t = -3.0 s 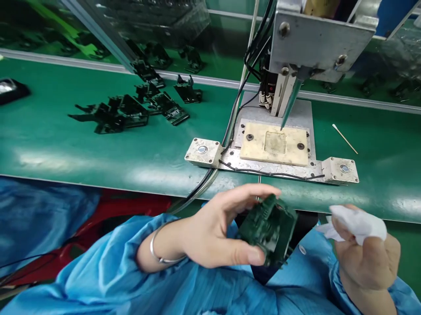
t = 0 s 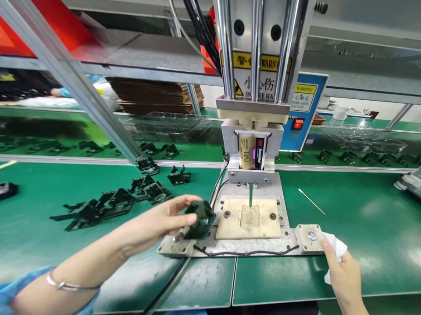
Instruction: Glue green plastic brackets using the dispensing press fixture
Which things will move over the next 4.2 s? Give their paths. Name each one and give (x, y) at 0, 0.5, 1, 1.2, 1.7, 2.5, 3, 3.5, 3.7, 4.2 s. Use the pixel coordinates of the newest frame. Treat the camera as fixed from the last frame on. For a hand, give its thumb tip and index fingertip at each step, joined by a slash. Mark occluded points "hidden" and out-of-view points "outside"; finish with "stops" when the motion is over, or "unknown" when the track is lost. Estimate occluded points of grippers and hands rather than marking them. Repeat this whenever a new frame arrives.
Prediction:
white wiping cloth: (334, 251) (334, 248) (334, 246) (334, 245) (330, 239) stops
green plastic bracket: (199, 219) (244, 225) (251, 212) stops
left hand: (199, 216)/(203, 203) (253, 220)/(251, 211) (253, 224)/(246, 196) (219, 216)/(212, 195) (189, 222)/(188, 219) stops
right hand: (321, 239)/(321, 243) (322, 238)/(321, 237) (322, 237)/(321, 235) (323, 232)/(322, 233) (314, 229)/(319, 233) stops

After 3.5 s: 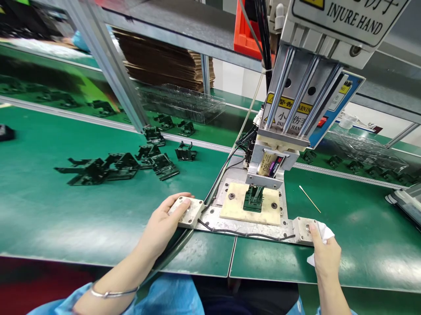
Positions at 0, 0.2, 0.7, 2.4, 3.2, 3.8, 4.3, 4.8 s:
green plastic bracket: (253, 199) (253, 199) (253, 199) (253, 199) (216, 207) (225, 164) (232, 137) (232, 137)
green plastic bracket: (186, 127) (186, 127) (186, 127) (186, 127) (186, 127) (186, 127) (199, 157) (212, 187)
left hand: (194, 197)/(191, 196) (194, 197)/(191, 196) (192, 198)/(191, 197) (247, 207)/(240, 176) (228, 186)/(224, 173) unknown

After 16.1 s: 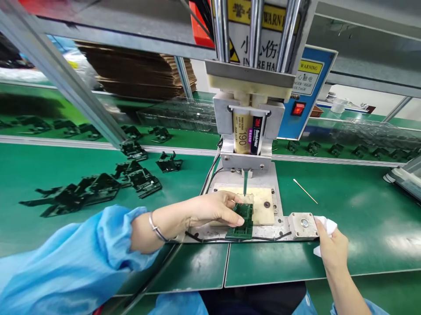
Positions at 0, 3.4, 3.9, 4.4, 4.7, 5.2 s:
white wiping cloth: (327, 229) (312, 213) (320, 222) (324, 224) stops
green plastic bracket: (241, 220) (247, 198) stops
right hand: (315, 219)/(314, 223) (298, 208)/(301, 212) (305, 215)/(305, 215) (308, 215)/(311, 216) stops

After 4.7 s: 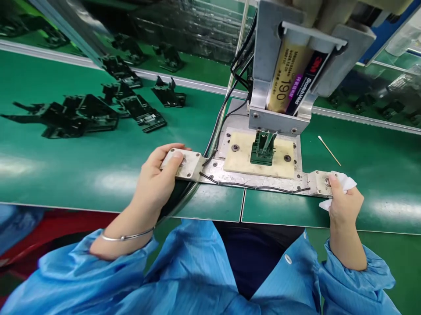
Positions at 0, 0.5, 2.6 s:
white wiping cloth: (343, 186) (341, 185) (337, 206)
green plastic bracket: (262, 149) (262, 149) (223, 163)
left hand: (181, 153)/(184, 148) (186, 152)/(176, 139) (214, 186)/(205, 129)
right hand: (330, 175)/(330, 176) (327, 175)/(329, 177) (315, 190)/(322, 192)

